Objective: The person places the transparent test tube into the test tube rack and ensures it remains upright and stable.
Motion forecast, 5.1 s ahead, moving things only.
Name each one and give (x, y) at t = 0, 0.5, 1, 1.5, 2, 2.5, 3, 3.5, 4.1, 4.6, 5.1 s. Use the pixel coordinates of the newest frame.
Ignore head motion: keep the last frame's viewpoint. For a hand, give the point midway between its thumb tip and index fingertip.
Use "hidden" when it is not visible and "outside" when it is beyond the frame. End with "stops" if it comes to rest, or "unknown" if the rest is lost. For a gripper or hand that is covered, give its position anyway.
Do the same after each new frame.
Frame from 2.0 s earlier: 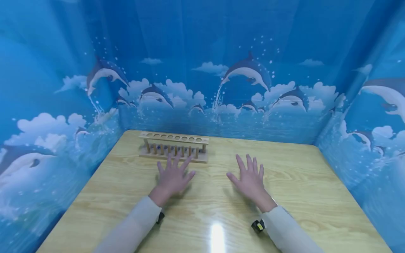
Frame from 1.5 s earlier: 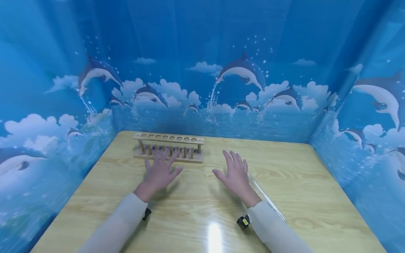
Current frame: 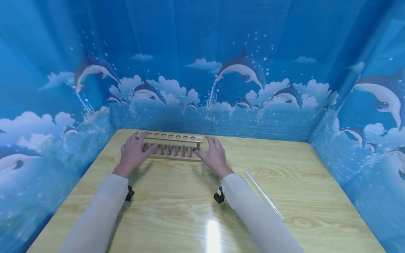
wooden test tube rack: (167, 145) (167, 145) (167, 145) (166, 145) (165, 145) (166, 146) (165, 146) (166, 147) (168, 149) (169, 152) (173, 156)
left hand: (150, 139) (145, 138) (143, 136) (139, 136) (138, 136) (138, 137) (137, 137) (138, 138) (139, 142) (141, 145) (142, 148)
right hand: (200, 143) (192, 141) (190, 142) (191, 142) (192, 142) (192, 143) (192, 143) (193, 144) (196, 148) (199, 151) (202, 157)

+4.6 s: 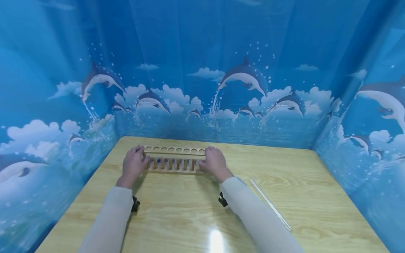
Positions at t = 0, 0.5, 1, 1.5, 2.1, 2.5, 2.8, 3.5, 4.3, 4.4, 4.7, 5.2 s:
wooden test tube rack: (173, 159) (177, 163) (179, 167) (183, 172) (187, 178) (190, 181) (192, 182) (197, 187) (203, 191) (205, 192) (207, 194) (211, 194)
left hand: (145, 151) (146, 155) (148, 158) (152, 165) (156, 170) (158, 173) (159, 175) (164, 180) (169, 183) (171, 184) (174, 185) (178, 184)
right hand: (202, 158) (205, 163) (208, 164) (215, 173) (219, 179) (222, 179) (224, 180) (230, 184) (237, 189) (239, 191) (242, 192) (246, 192)

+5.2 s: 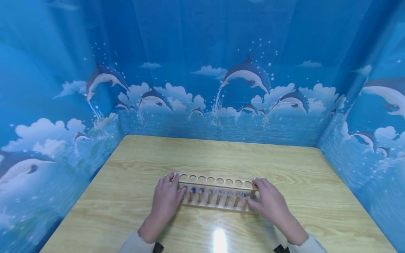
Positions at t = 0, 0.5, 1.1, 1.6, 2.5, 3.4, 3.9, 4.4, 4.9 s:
transparent test tube: (274, 226) (274, 226) (274, 226) (274, 226) (274, 226) (274, 226) (274, 226) (274, 226) (273, 204)
left hand: (181, 181) (187, 178) (187, 177) (189, 175) (194, 170) (197, 173) stops
right hand: (249, 190) (254, 186) (254, 185) (253, 184) (271, 176) (268, 189) (268, 191) stops

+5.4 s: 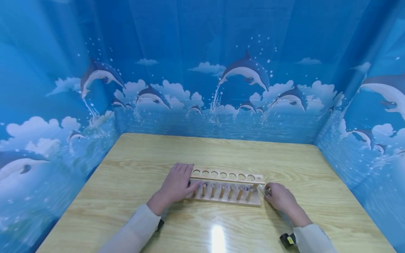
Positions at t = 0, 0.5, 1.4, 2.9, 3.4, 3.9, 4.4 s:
transparent test tube: (275, 203) (274, 202) (269, 184) (271, 167) stops
right hand: (266, 194) (265, 194) (270, 182) (273, 164) (274, 162) (276, 163) (276, 165)

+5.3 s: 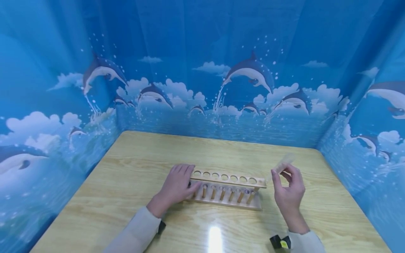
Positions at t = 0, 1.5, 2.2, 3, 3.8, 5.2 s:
transparent test tube: (278, 169) (276, 171) (271, 172) (265, 174) (263, 173) (257, 175)
right hand: (278, 169) (274, 171) (270, 171) (264, 172) (262, 172) (256, 174)

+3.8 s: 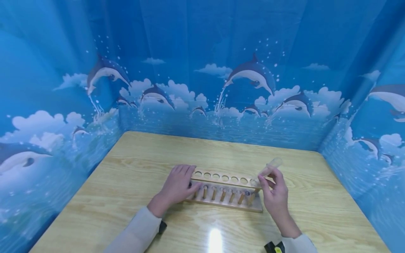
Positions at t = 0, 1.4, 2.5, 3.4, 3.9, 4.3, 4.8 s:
transparent test tube: (264, 174) (258, 176) (257, 177) (255, 180) stops
right hand: (263, 173) (257, 175) (257, 175) (254, 177) stops

